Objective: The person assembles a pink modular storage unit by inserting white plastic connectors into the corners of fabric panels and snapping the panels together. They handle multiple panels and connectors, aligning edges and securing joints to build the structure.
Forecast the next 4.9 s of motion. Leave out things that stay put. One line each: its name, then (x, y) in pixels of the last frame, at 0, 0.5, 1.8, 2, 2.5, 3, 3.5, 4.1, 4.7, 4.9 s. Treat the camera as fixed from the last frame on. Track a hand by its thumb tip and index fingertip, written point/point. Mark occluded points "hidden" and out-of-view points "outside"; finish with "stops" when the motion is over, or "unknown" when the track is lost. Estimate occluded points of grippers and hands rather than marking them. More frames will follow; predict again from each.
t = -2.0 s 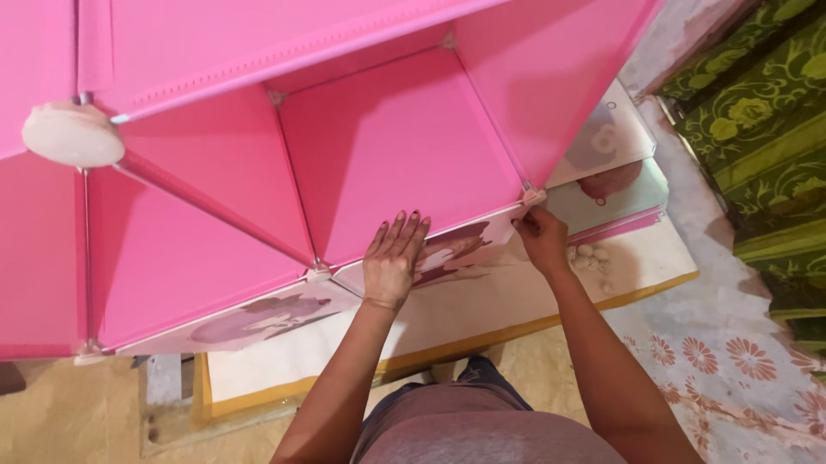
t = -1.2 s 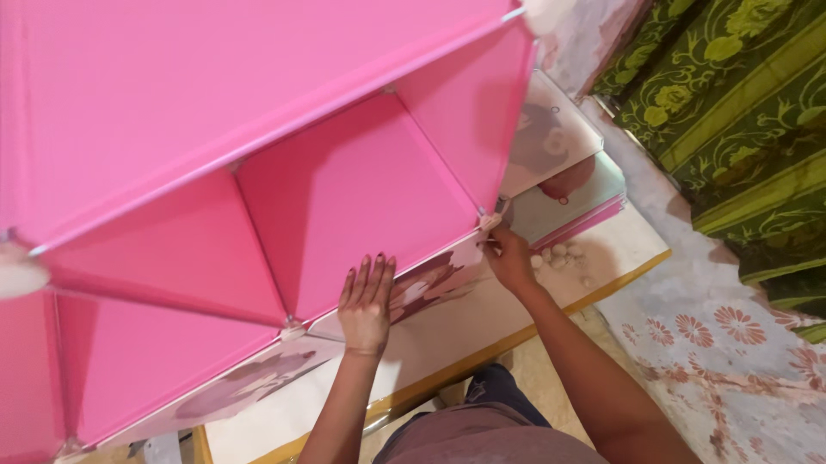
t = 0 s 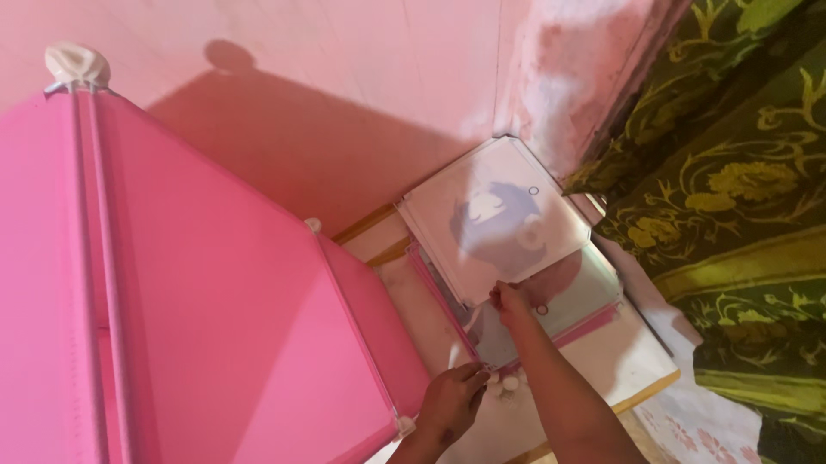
door panel with girl wearing daisies: (493, 219) (491, 220) outside outside outside outside outside outside outside outside
left hand: (481, 389)/(486, 376) (474, 384)/(478, 369) outside outside outside outside outside outside outside outside
right hand: (493, 273)/(494, 275) (492, 278)/(495, 279) outside outside outside outside outside outside outside outside

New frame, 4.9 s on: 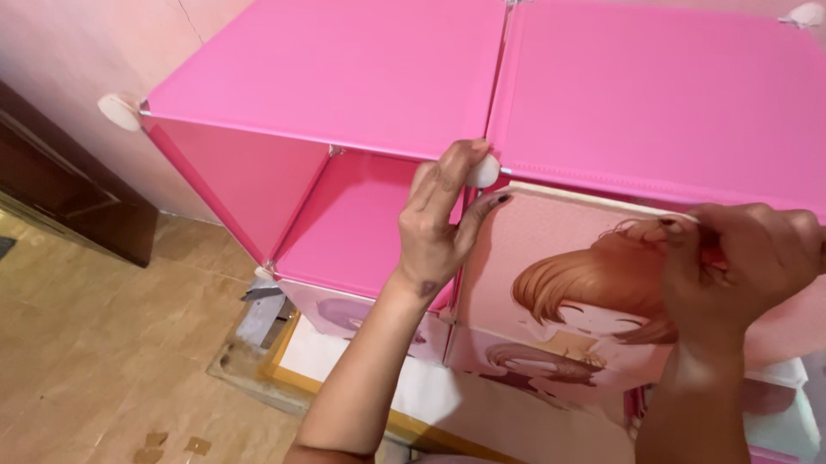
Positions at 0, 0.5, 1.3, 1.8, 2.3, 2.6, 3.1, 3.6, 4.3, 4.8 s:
door panel with girl wearing daisies: (604, 284) (614, 271) (618, 267) (616, 263) (613, 263) (613, 262) (607, 264) (607, 264) (599, 266) (601, 269)
left hand: (503, 191)/(473, 135) (525, 174)/(498, 121) (460, 293)/(459, 280) (465, 287)/(464, 278) (467, 284)/(465, 276) (468, 284)/(469, 278) (463, 282)/(459, 276) (456, 307)/(452, 284) (463, 304)/(450, 293) (466, 309)/(450, 300)
right hand: (684, 215)/(704, 226) (713, 204)/(723, 209) (713, 208)/(719, 205) (707, 202)/(714, 199) (701, 203)/(712, 194) (692, 197)/(704, 193) (700, 208)/(708, 200) (697, 209)/(707, 202) (694, 209)/(706, 203) (684, 214)/(703, 202)

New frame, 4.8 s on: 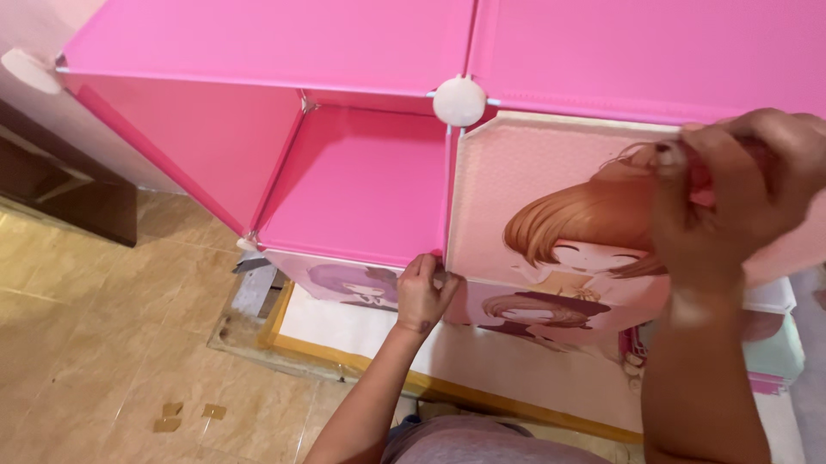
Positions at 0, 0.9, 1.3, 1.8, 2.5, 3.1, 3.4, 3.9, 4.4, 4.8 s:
door panel with girl wearing daisies: (594, 222) (620, 218) (644, 216) (655, 203) (596, 230) (551, 236) stops
door panel with girl in red beret: (768, 294) (768, 294) (768, 294) (768, 294) (768, 294) (768, 294) (768, 294) outside outside outside
left hand: (454, 274)/(438, 266) (459, 262)/(434, 235) (639, 139)/(675, 90) (636, 137)/(666, 103) (611, 278)/(655, 259) (689, 398)/(720, 393) (710, 373)/(727, 366) (699, 358)/(707, 347) (688, 294)/(712, 256) (711, 299)/(720, 273)
right hand: (685, 155)/(706, 139) (802, 211)/outside (825, 208)/outside (817, 203)/outside (809, 275)/(823, 265) (771, 348)/(765, 341) (710, 327)/(703, 320) (680, 294)/(681, 293) (696, 262)/(689, 265) outside/(815, 274)

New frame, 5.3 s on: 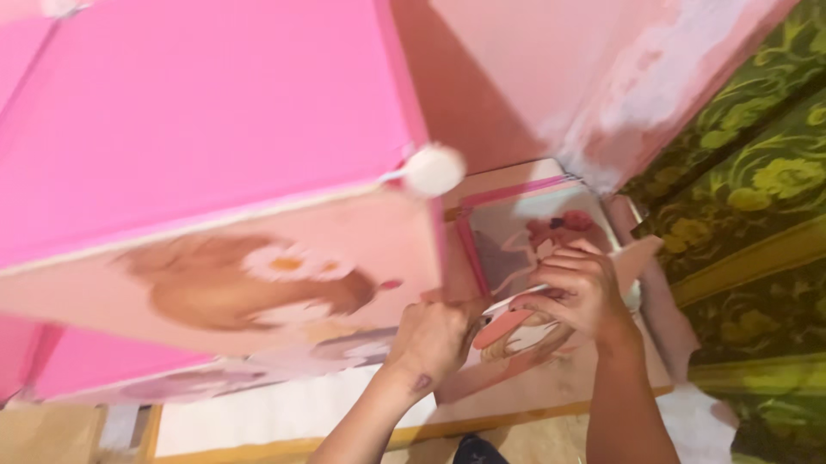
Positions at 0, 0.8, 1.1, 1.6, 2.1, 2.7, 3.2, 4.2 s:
door panel with girl in red beret: (536, 325) outside outside outside outside outside outside outside
left hand: (466, 329)/(481, 312) (184, 366)/(187, 349) (152, 392)/(152, 376) (72, 410)/(87, 404) outside outside outside outside
right hand: (513, 306)/(529, 285) (260, 364)/(254, 356) (218, 390)/(209, 369) (117, 418)/(88, 396) outside outside outside outside

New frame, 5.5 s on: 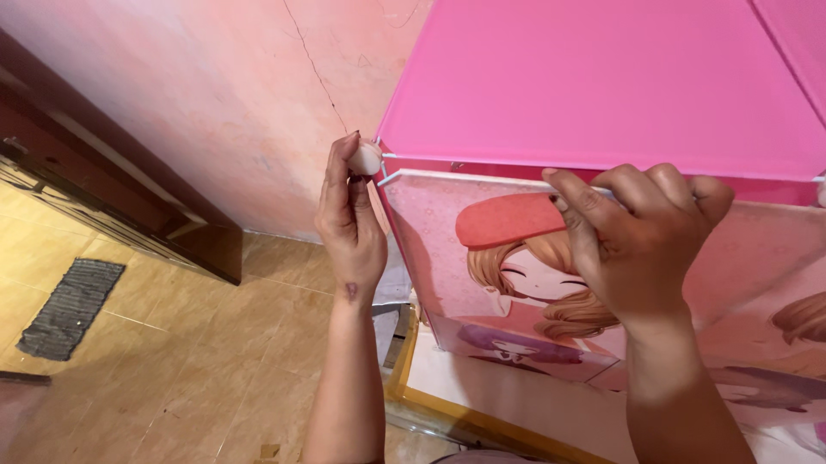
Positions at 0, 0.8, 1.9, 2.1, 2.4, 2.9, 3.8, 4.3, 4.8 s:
door panel with girl in red beret: (555, 268) (547, 265) (546, 265) (549, 262) (552, 259) (559, 252) (553, 251) stops
left hand: (358, 183)/(347, 138) (363, 182)/(345, 140) (393, 198)/(380, 190) (399, 219)/(391, 210) (401, 263)/(405, 255) (423, 280)/(420, 268) stops
right hand: (572, 200)/(552, 178) (557, 195)/(546, 189) (570, 187)/(568, 182) (569, 182)/(575, 177) (589, 184)/(588, 181) (593, 189)/(589, 181) (453, 181)/(451, 162) (443, 175)/(449, 165) (443, 162)/(444, 157)

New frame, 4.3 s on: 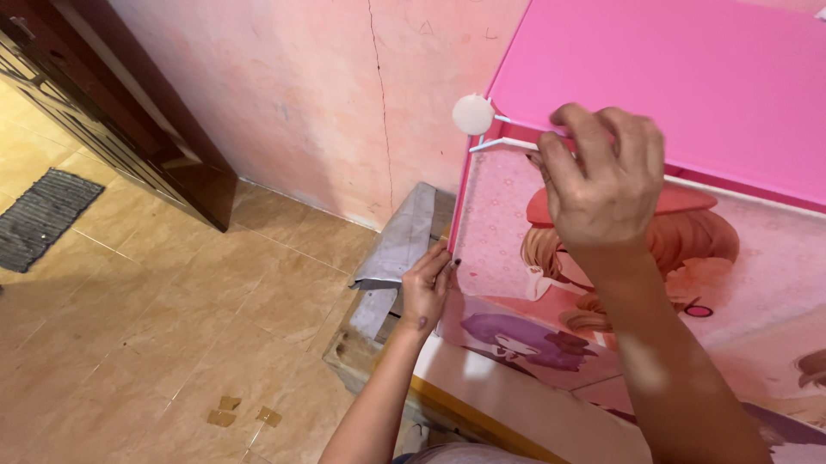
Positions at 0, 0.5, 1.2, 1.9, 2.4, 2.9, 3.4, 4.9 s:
left hand: (449, 263)/(450, 251) (450, 262)/(448, 253) (449, 271)/(451, 265) (449, 275)/(452, 265) (454, 279)/(450, 271) (452, 280)/(448, 270) (453, 280)/(439, 263) (452, 282)/(439, 265)
right hand: (542, 156)/(555, 147) (546, 142)/(551, 137) (551, 146)/(559, 138) (562, 148)/(559, 145) (555, 146)/(554, 140) (550, 143)/(553, 139) (556, 147)/(554, 140) (468, 267)/(460, 258)

